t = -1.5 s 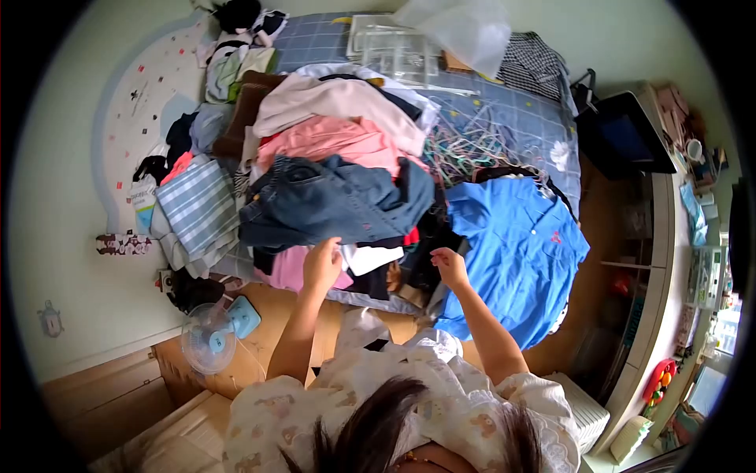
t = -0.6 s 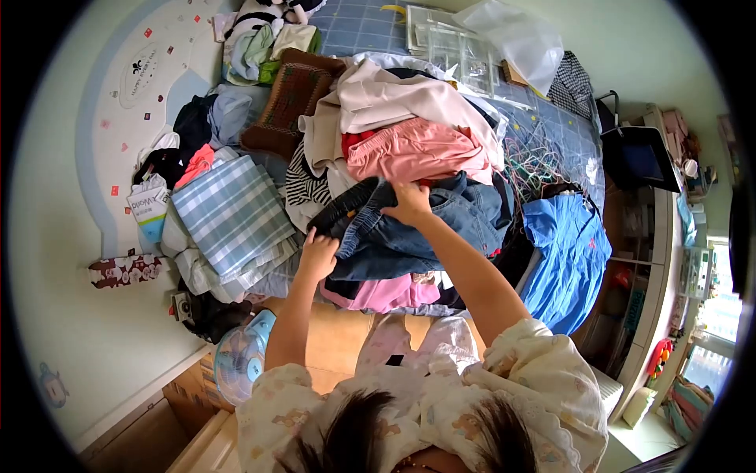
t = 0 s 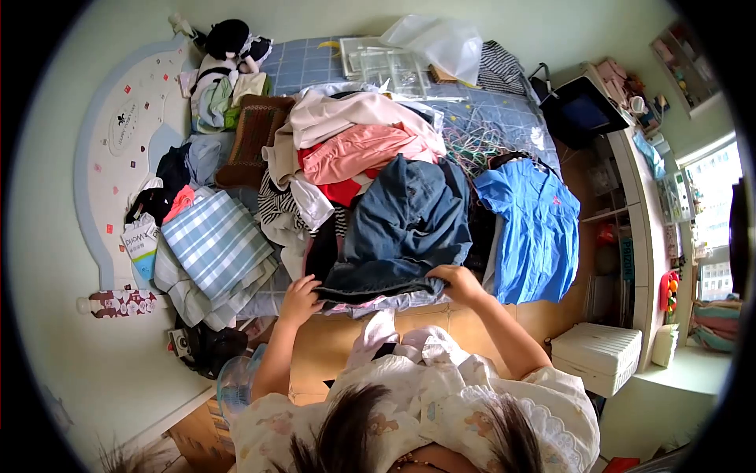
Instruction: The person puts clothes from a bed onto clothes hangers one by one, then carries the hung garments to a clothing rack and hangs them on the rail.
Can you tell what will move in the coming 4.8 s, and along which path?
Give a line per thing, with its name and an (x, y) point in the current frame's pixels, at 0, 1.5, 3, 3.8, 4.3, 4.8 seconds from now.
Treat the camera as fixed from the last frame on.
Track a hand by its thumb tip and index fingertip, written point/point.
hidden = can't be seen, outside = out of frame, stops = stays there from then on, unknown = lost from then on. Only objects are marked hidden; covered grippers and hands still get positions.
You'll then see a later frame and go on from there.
blue denim pants: (402, 231) (506, 399) (396, 184) (412, 138) stops
white clothes hanger: hidden hidden hidden (537, 73) (459, 135) (429, 130)
left hand: (319, 302)/(315, 296) (312, 335)/(268, 235) (349, 134)/(332, 130) (437, 127)/(427, 102) (423, 152)/(425, 142) (391, 116)/(386, 122)
right hand: (440, 288)/(429, 276) (648, 260)/(646, 241) (481, 153)/(484, 146) (544, 103)/(537, 102) (494, 127)/(485, 127) (490, 146)/(481, 141)

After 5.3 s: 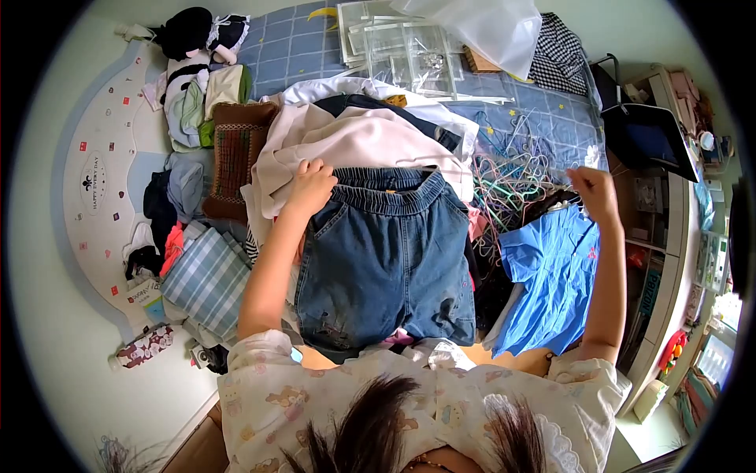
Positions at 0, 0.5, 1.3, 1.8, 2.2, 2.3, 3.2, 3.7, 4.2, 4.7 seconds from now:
blue denim pants: (384, 254) (378, 264) (385, 267) (399, 320) (440, 457) outside outside outside outside outside
white clothes hanger: (520, 183) (446, 176) (348, 205) (360, 280) (437, 419) (439, 453) outside outside outside outside
left hand: (329, 191)/(333, 183) (325, 218)/(333, 212) (309, 250)/(298, 234) (302, 280)/(292, 272) (337, 358)/(327, 358) (344, 387)/(335, 392) outside outside outside outside
right hand: (570, 173)/(578, 184) (544, 143)/(561, 155) (422, 187)/(405, 172) (504, 225)/(505, 219) (554, 381)/(555, 391) (531, 429)/(530, 444) outside outside outside outside

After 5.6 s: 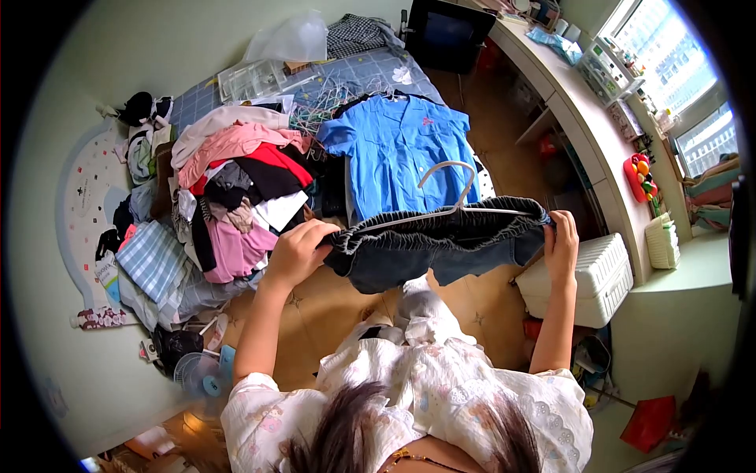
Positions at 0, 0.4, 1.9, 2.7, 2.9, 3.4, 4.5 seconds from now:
blue denim pants: (431, 248) (419, 173) (415, 153) stops
white clothes hanger: (455, 210) (424, 106) (380, 98) stops
pink pants: (236, 144) (236, 144) (236, 144) (239, 155) (238, 154) (248, 161) (291, 280)
left hand: (328, 245)/(335, 228) (337, 120)/(334, 108) (185, 190)/(182, 187) (202, 189)/(200, 188) (191, 175)/(190, 164) (213, 180)/(219, 172) (224, 364)/(230, 353)
right hand: (549, 222)/(552, 212) (489, 88)/(490, 82) (219, 164)/(220, 164) (207, 176)/(213, 176) (206, 185)/(213, 186) (231, 175)/(237, 172) (315, 303)/(310, 295)

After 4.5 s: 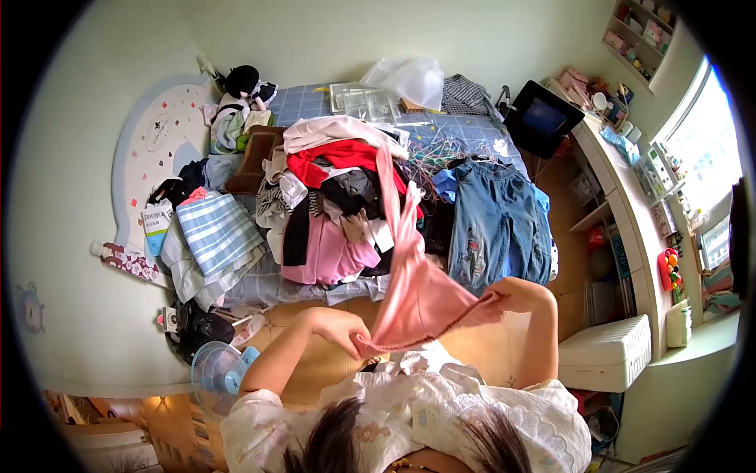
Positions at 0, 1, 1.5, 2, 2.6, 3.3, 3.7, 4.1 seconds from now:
pink pants: (419, 296) (387, 176) (375, 166) (367, 167) (364, 167) (373, 162) (369, 166) (385, 150)
blue clothes hanger: hidden hidden hidden hidden (418, 153) (417, 141) (403, 132) (389, 126)
left hand: (354, 361)/(359, 351) (314, 135)/(315, 138) (321, 144)/(321, 147) (320, 147)/(318, 146) (324, 156)/(320, 157) (334, 138)/(330, 139) (328, 127)/(325, 128) (360, 109)/(352, 110)
right hand: (490, 309)/(482, 303) (462, 129)/(463, 136) (411, 133)/(416, 139) (415, 164)/(414, 165) (418, 149)/(421, 148) (434, 150)/(434, 150) (451, 143)/(447, 142) (438, 139)/(433, 142)

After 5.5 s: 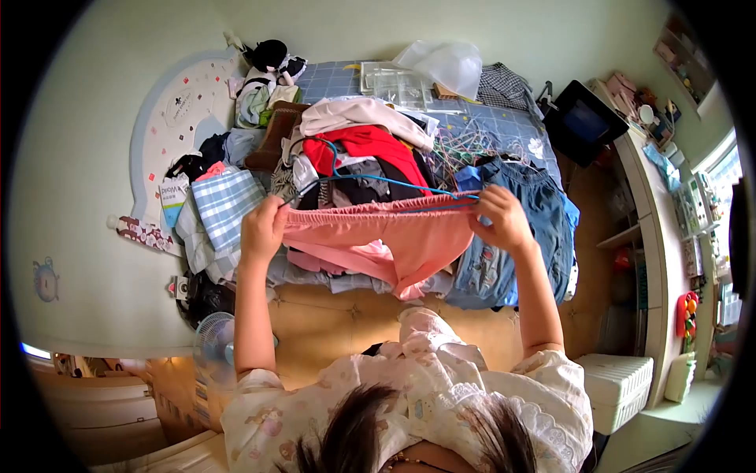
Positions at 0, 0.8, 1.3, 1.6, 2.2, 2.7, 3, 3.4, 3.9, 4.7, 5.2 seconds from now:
pink pants: (384, 236) (471, 352) (580, 380) (601, 376) (603, 309) (583, 236) (568, 201) (528, 207) (516, 217) stops
blue clothes hanger: (354, 180) (474, 169) (599, 228) (610, 243) (593, 231) (563, 199) (546, 183) (511, 179) (511, 179) hidden hidden
red knit top: (366, 144) (366, 144) (366, 144) (366, 144) (366, 144) (366, 144) (366, 144) (366, 144) (366, 144) (368, 151) (357, 162)
left hand: (286, 205)/(280, 206) (384, 293)/(375, 273) (542, 352)/(541, 341) (561, 352)/(563, 344) (564, 270)/(565, 264) (543, 205)/(542, 201) (526, 174)/(530, 171) (498, 192)/(496, 176) (476, 252)/(475, 251) (362, 154)/(360, 157) (397, 228)/(400, 228)
right hand: (477, 217)/(478, 212) (593, 313)/(597, 300) (655, 341)/(659, 333) (660, 344)/(664, 338) (647, 287)/(648, 279) (617, 223)/(617, 216) (594, 190)/(593, 187) (550, 186)/(556, 177) (534, 230)/(531, 230) (445, 209)/(441, 209) (397, 186)/(389, 196)

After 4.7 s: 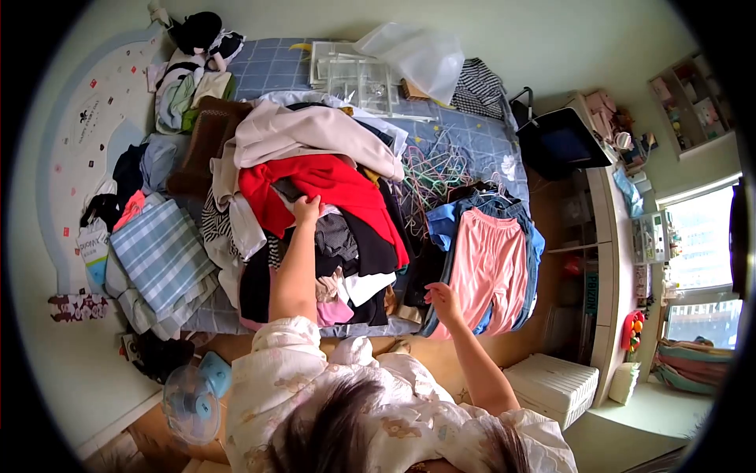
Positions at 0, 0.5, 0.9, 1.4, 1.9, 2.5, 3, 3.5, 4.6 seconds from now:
red knit top: (325, 187) (320, 230) (327, 251) (411, 262) (392, 219) (396, 243) (416, 243) (471, 317) (378, 219)
left hand: (319, 194)/(316, 197) (384, 333)/(386, 330) (314, 285)/(333, 280) (279, 198)/(249, 181) (350, 194)/(350, 128) (343, 187)/(329, 167) (282, 118)/(300, 98) (324, 335)/(333, 311) (327, 178)/(318, 175)
right hand: (431, 290)/(426, 288) (378, 270)/(365, 275) (381, 288)/(374, 277) (491, 247)/(479, 242) (456, 198)/(464, 166) (448, 198)/(441, 188) (507, 196)/(500, 177) (546, 285)/(532, 280) (434, 203)/(443, 200)

